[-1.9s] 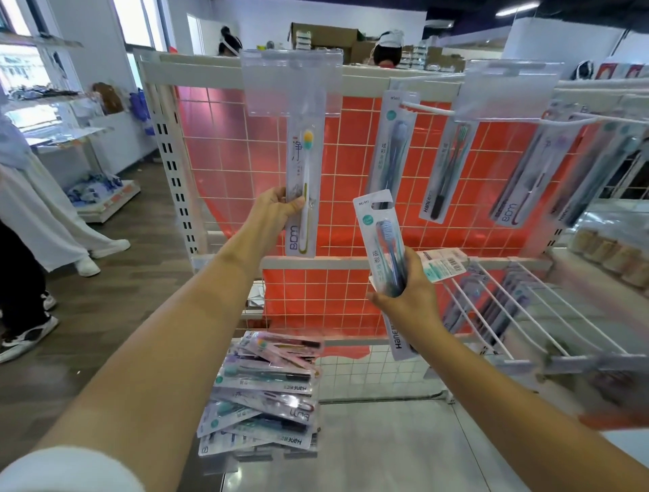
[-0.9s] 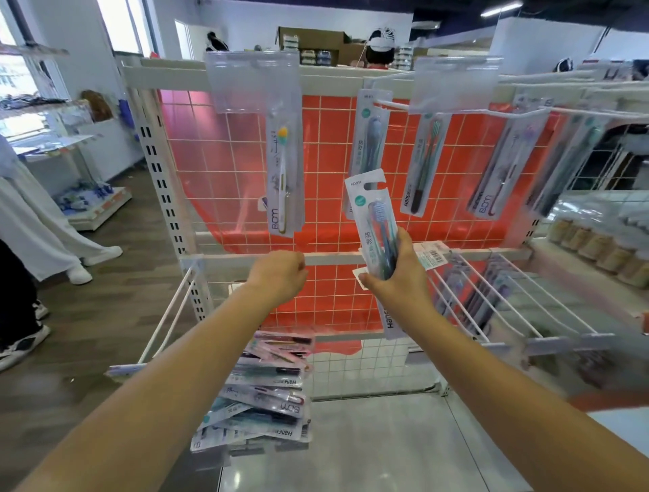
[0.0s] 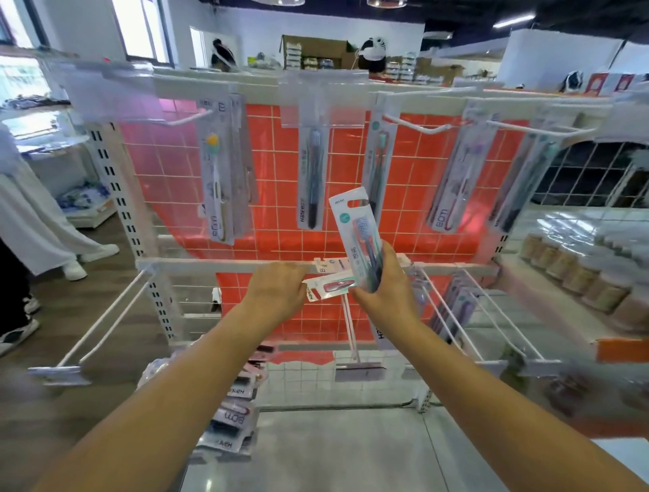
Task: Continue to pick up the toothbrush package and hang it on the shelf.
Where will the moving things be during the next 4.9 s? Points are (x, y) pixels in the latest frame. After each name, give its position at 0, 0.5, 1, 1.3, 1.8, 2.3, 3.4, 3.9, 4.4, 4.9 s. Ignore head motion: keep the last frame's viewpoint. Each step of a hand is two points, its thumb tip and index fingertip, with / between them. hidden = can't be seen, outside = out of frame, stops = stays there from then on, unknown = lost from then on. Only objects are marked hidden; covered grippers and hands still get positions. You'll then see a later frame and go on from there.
Hane toothbrush package with blue brush: (367, 262) (315, 217) (324, 189) (320, 179) (319, 168) (313, 167) stops
BOM toothbrush package with green and orange brush head: (333, 265) (333, 265) (333, 265) (333, 265) (333, 265) (333, 265) (333, 265) (333, 265) (395, 259) (363, 301)
Hane toothbrush package with purple brush: (343, 283) (343, 283) (343, 283) (343, 283) (343, 283) (343, 283) (343, 283) (343, 283) (363, 275) (367, 309)
left hand: (305, 271)/(301, 270) (276, 277)/(273, 275) (267, 272)/(265, 272) (265, 271)/(264, 270) (257, 266)/(256, 267) (259, 259)/(258, 256) (314, 290)/(310, 288) (310, 293)/(307, 298) (299, 306)/(294, 309) (303, 320)/(301, 320)
right hand: (345, 283)/(369, 238) (298, 247)/(326, 194) (294, 212)/(333, 168) (295, 200)/(348, 164) (298, 184)/(344, 149) (322, 249)/(326, 237) (368, 298)/(365, 265) (359, 287)/(347, 253) (351, 285)/(347, 273) (367, 310)/(363, 299)

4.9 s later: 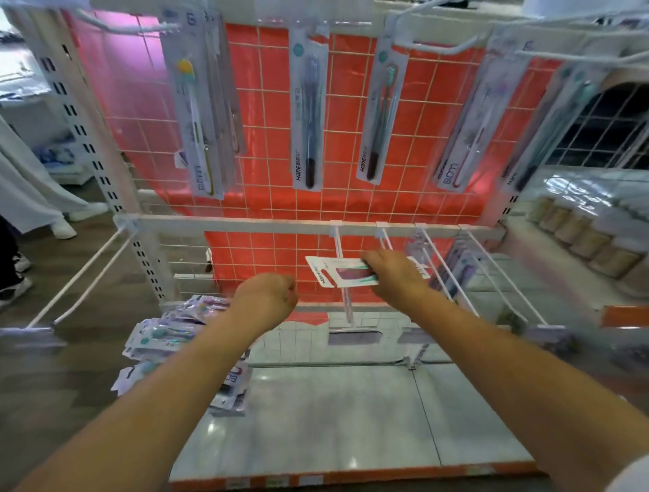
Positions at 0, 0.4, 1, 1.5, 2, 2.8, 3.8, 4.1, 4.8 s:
BOM toothbrush package with green and orange brush head: (360, 263) (329, 256) (316, 235) (273, 226) (288, 230) (391, 228) (388, 246) (339, 252) (299, 269)
Hane toothbrush package with purple brush: (365, 272) (342, 264) (362, 213) (359, 242) (377, 251) (485, 243) (475, 248) (451, 267) (444, 309)
left hand: (295, 283)/(293, 283) (318, 278)/(317, 246) (324, 285)/(323, 256) (286, 270)/(282, 252) (299, 270)/(296, 251) (419, 266)/(417, 246) (431, 274)/(425, 258) (376, 285)/(370, 269) (333, 317)/(325, 296)
right hand: (363, 273)/(360, 261) (326, 266)/(325, 241) (319, 229)/(318, 211) (327, 247)/(333, 233) (354, 253)/(360, 244) (467, 245)/(471, 233) (460, 248)/(458, 233) (434, 266)/(434, 250) (419, 307)/(423, 290)

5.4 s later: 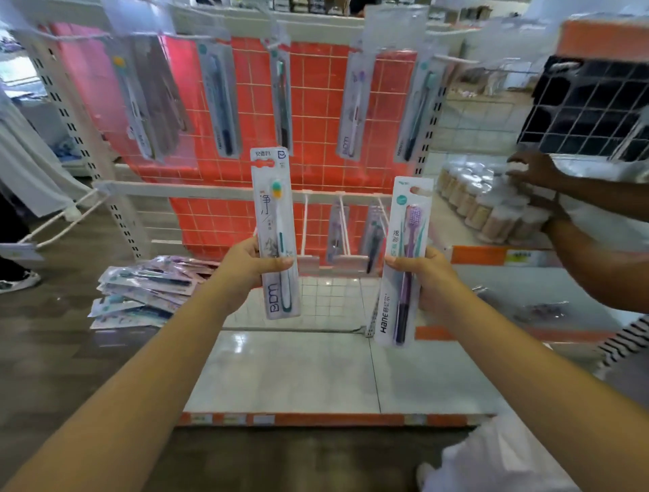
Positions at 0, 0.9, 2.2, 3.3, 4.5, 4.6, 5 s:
BOM toothbrush package with green and orange brush head: (276, 233) (324, 369) (325, 306) (325, 283) (316, 308) (321, 303) (315, 281)
Hane toothbrush package with purple brush: (404, 261) (406, 362) (371, 287) (377, 244) stops
left hand: (291, 262)/(289, 245) (335, 392)/(329, 378) (332, 321)/(330, 310) (332, 298)/(331, 285) (319, 327)/(317, 320) (313, 323)/(308, 325) (297, 319)/(292, 319)
right hand: (383, 261)/(386, 247) (389, 360)/(394, 345) (362, 285)/(364, 279) (369, 244)/(370, 238) (309, 330)/(317, 320) (313, 325)/(322, 316) (304, 309)/(312, 298)

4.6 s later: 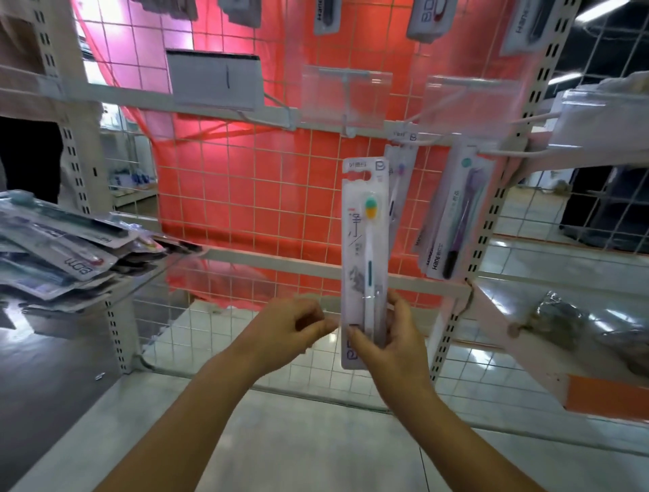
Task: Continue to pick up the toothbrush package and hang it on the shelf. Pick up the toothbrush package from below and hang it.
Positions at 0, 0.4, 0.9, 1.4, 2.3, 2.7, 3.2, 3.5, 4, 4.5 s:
BOM toothbrush package with green and orange brush head: (364, 264) (359, 209) (344, 207) (347, 193) (338, 194) stops
left hand: (339, 322)/(327, 328) (305, 327)/(295, 329) (308, 333)/(299, 334) (313, 306)/(304, 307) (319, 195)/(322, 208) (383, 42)/(369, 95) outside outside outside outside
right hand: (340, 323)/(366, 294) (324, 275)/(347, 242) (324, 260)/(353, 221) (332, 231)/(366, 207) (338, 188)/(335, 204) (436, 33)/outside outside outside outside outside

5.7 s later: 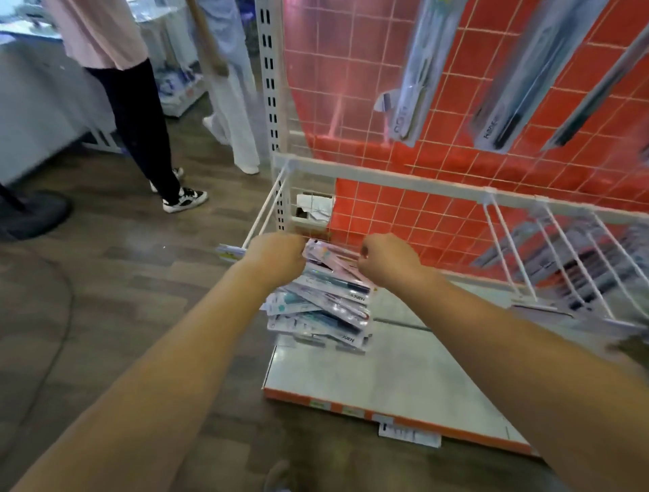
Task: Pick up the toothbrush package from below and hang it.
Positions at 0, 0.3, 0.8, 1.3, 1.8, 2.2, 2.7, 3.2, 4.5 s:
Hane toothbrush package with mint green brush: (333, 282) (333, 282) (333, 282) (317, 283) (317, 288) (318, 288) (318, 279) (322, 275) (379, 260)
BOM toothbrush package with pink and blue brush head: (328, 302) (328, 302) (328, 302) (328, 302) (316, 305) (316, 303) (315, 300) (319, 299) (378, 217)
left hand: (300, 250)/(296, 249) (306, 263)/(307, 256) (292, 301)/(296, 299) (292, 302)/(296, 299) (293, 303)/(293, 301) (294, 306)/(294, 303) (299, 306)/(298, 303) (304, 304)/(302, 302) (406, 300)/(409, 279)
right hand: (366, 257)/(363, 260) (350, 276)/(349, 279) (329, 299)/(335, 272) (324, 308)/(331, 265) (323, 307)/(326, 275) (329, 302)/(328, 276) (316, 295)/(327, 273) (330, 288)/(332, 267) (394, 301)/(407, 263)

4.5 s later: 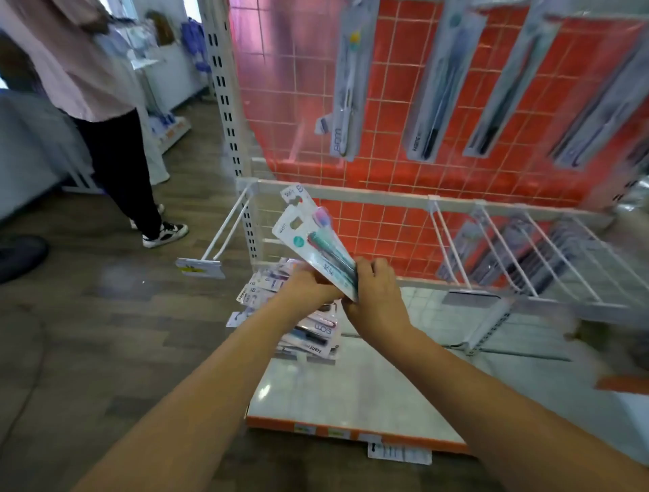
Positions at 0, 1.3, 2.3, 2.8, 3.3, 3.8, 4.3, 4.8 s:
Hane toothbrush package with mint green brush: (327, 259) (465, 200) (573, 220) (622, 241) (634, 246) outside outside outside
BOM toothbrush package with pink and blue brush head: (316, 218) (393, 212) (465, 204) (485, 230) (527, 223) (579, 211) (618, 206) (629, 210)
left hand: (348, 291)/(350, 272) (391, 222)/(397, 217) (461, 216)/(467, 208) (480, 241)/(488, 235) (520, 232)/(526, 226) (574, 220)/(581, 213) (615, 217)/(615, 209) (623, 217)/(628, 211)
right hand: (342, 295)/(351, 260) (432, 240)/(475, 197) (532, 256)/(586, 215) (567, 266)/(630, 230) (585, 278)/(631, 233) (634, 247)/outside outside outside

